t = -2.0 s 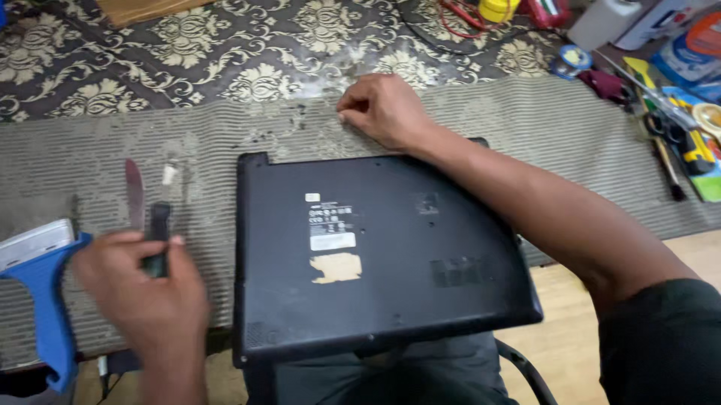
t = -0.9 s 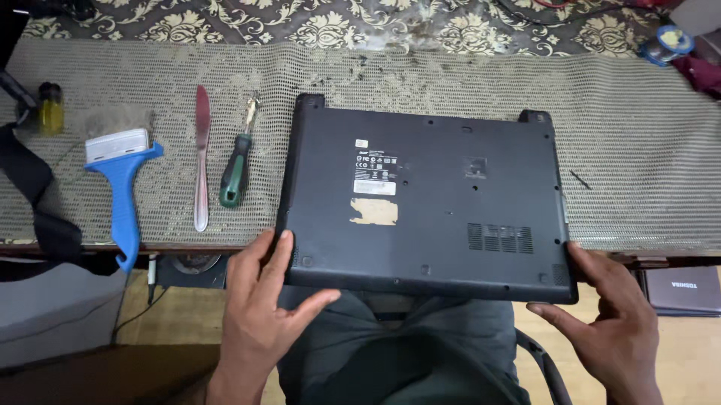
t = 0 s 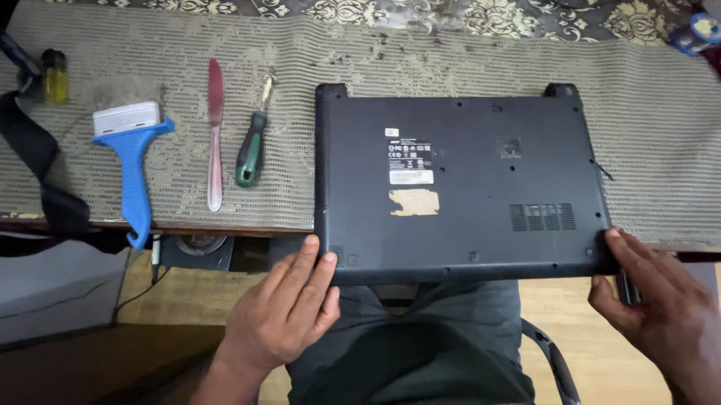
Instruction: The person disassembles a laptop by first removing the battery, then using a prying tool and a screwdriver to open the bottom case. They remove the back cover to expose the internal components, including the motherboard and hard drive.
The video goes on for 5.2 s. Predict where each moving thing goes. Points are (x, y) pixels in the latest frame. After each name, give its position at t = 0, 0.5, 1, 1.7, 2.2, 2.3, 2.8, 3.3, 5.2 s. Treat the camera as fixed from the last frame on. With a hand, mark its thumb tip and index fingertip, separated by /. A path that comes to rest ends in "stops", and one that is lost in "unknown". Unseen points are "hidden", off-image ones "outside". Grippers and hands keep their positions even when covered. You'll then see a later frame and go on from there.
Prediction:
black Acer laptop: (460, 186) (453, 187) (453, 186) (453, 182) (455, 180) (455, 179) (453, 179) (454, 176) (425, 183)
left hand: (338, 295)/(332, 265) (377, 294)/(374, 253) (381, 298)/(378, 246) (391, 296)/(383, 250) (398, 295)/(386, 253) (398, 294)/(385, 253) (419, 287)/(408, 247) (421, 289)/(410, 249) (290, 247)/(303, 232)
right hand: (605, 275)/(612, 243) (601, 277)/(607, 255) (595, 275)/(602, 255) (585, 279)/(565, 271) (581, 270)/(535, 259) (574, 274)/(532, 258) (572, 269)/(525, 257) (592, 251)/(541, 249) (613, 282)/(605, 255)

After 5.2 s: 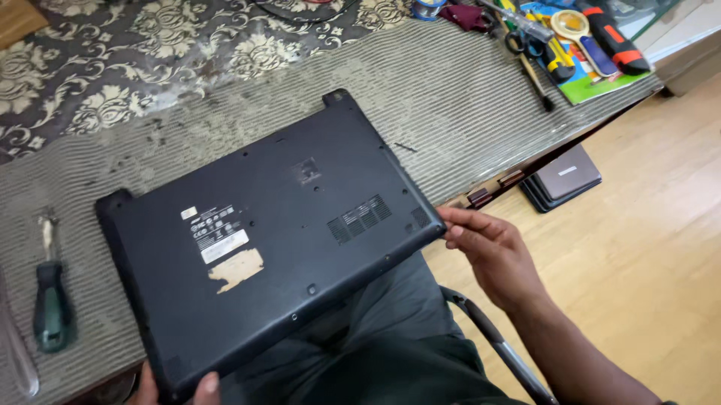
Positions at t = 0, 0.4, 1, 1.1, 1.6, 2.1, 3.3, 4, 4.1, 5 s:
black Acer laptop: (268, 234) (267, 234) (247, 220) (240, 214) (234, 207) (247, 213) (251, 221) (272, 223) (276, 221) (248, 234)
left hand: (171, 366)/(180, 342) (219, 387)/(152, 354) (130, 366)/(85, 371) (99, 367)/(25, 353) (84, 346)/(14, 342) (111, 368)/(29, 358) (137, 401)/(71, 376) outside/(139, 391) outside/(151, 389) (202, 397)/(194, 393)
right hand: (452, 239)/(438, 218) (436, 247)/(438, 213) (440, 183)/(453, 164) (437, 167)/(453, 150) (415, 163)/(450, 128) (435, 171)/(462, 142) (438, 198)/(450, 187) (438, 229)/(441, 221) (442, 230)/(445, 222) outside

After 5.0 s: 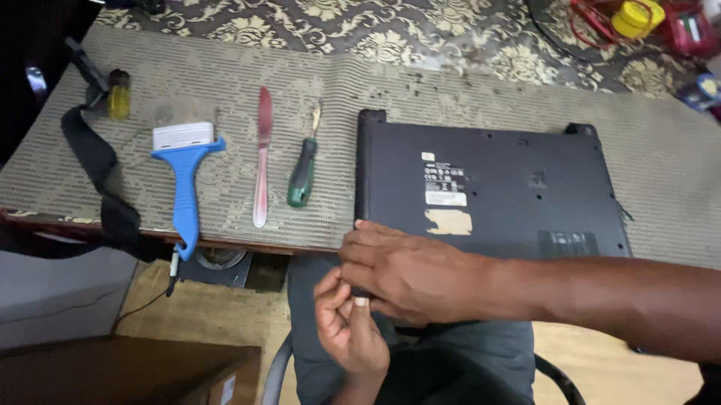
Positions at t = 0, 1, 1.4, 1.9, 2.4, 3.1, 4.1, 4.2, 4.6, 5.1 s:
black Acer laptop: (490, 205) (489, 204) (491, 212) (515, 210) (556, 204) (572, 212) (585, 213) (586, 213) (600, 204) (610, 185)
left hand: (358, 305)/(351, 298) (362, 302)/(356, 306) (364, 304)/(358, 301) (397, 311)/(378, 295) (505, 356)/(502, 350) (499, 318)/(536, 248) (614, 374)/(626, 309) (616, 374)/(628, 310) (638, 370)/(657, 316) (642, 187)/(619, 123)
right hand: (365, 309)/(348, 289) (359, 313)/(355, 289) (415, 310)/(419, 270) (442, 314)/(445, 291) (572, 346)/(557, 318) (592, 349)/(621, 314) (605, 332)/(624, 306) (600, 333)/(627, 305) (595, 319)/(638, 285) (578, 323)/(625, 275)

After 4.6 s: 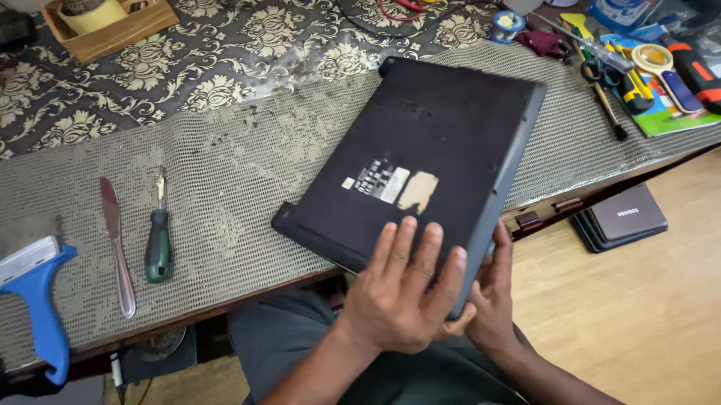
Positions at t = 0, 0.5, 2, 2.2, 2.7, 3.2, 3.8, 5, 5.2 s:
black Acer laptop: (415, 174) (388, 164) (334, 159) (325, 162) (307, 166) (317, 165) (334, 166) (303, 174) (292, 169)
left hand: (475, 312)/(462, 261) (306, 189)/(299, 132) (162, 89)/(208, 44) (140, 75)/(213, 38) (102, 100)/(226, 44) (120, 122)/(238, 55) (196, 152)/(258, 91) (131, 225)/(123, 206) (129, 269)/(113, 255)
right hand: (460, 272)/(492, 225) (454, 280)/(477, 221) (362, 182)/(358, 135) (256, 131)/(223, 77) (177, 168)/(217, 75) (167, 151)/(230, 116) (217, 144)/(242, 120) (277, 196)/(324, 164) (303, 225)/(345, 196)

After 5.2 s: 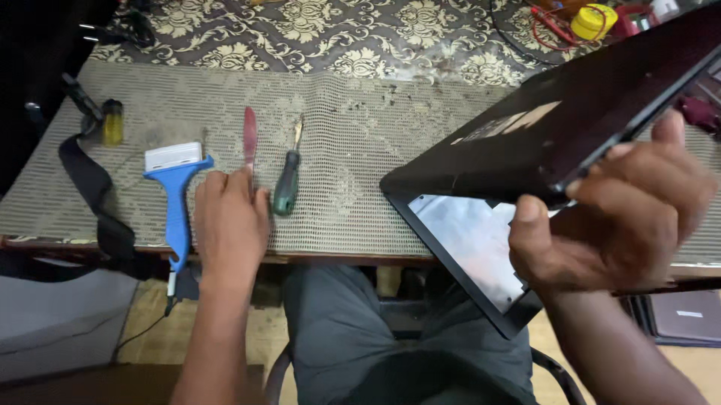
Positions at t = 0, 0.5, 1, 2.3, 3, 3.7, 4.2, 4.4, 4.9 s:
black Acer laptop: (541, 152) (553, 167) (562, 187) (555, 189) (544, 185) (532, 188) (522, 188) (519, 184) (515, 189)
metal butter knife: (249, 163) (257, 163) (254, 169) (399, 306) (373, 309) (374, 308) (379, 310) (379, 308) (386, 306)
left hand: (258, 196)/(248, 179) (263, 195)/(249, 178) (248, 170)/(239, 166) (450, 298)/(476, 251) (421, 283)/(450, 242) (442, 282)/(464, 244) (429, 288)/(454, 242) (438, 284)/(457, 241) (446, 284)/(466, 243)
right hand: (537, 205)/(583, 192) (550, 272)/(595, 272) (549, 303)/(591, 309) (559, 303)/(586, 302) (540, 294)/(562, 295) (530, 294)/(560, 304) (512, 273)/(561, 298) (516, 268)/(563, 298) (510, 281)/(556, 304)

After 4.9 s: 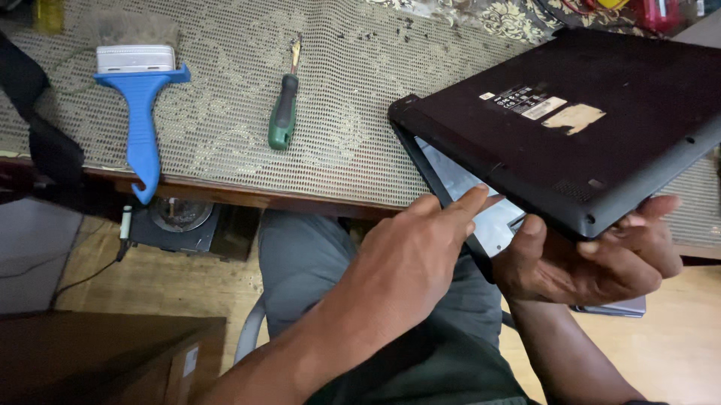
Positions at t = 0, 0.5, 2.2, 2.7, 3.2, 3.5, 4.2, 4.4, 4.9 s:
black Acer laptop: (569, 129) (577, 117) outside outside outside outside (676, 167) (643, 173) (606, 171)
metal butter knife: (406, 250) hidden (593, 141) (605, 135) (601, 124) (556, 157) (449, 208) (444, 221) (458, 221)
left hand: (466, 232)/(488, 192) (408, 155)/(409, 112) (690, 150)/(662, 93) (709, 145)/(677, 88) (710, 135)/(653, 117) (637, 177)/(591, 151) (492, 230)/(480, 179) (476, 236)/(464, 193) (481, 236)/(481, 194)
right hand: (545, 231)/(591, 257) (551, 203)/(633, 215) unknown

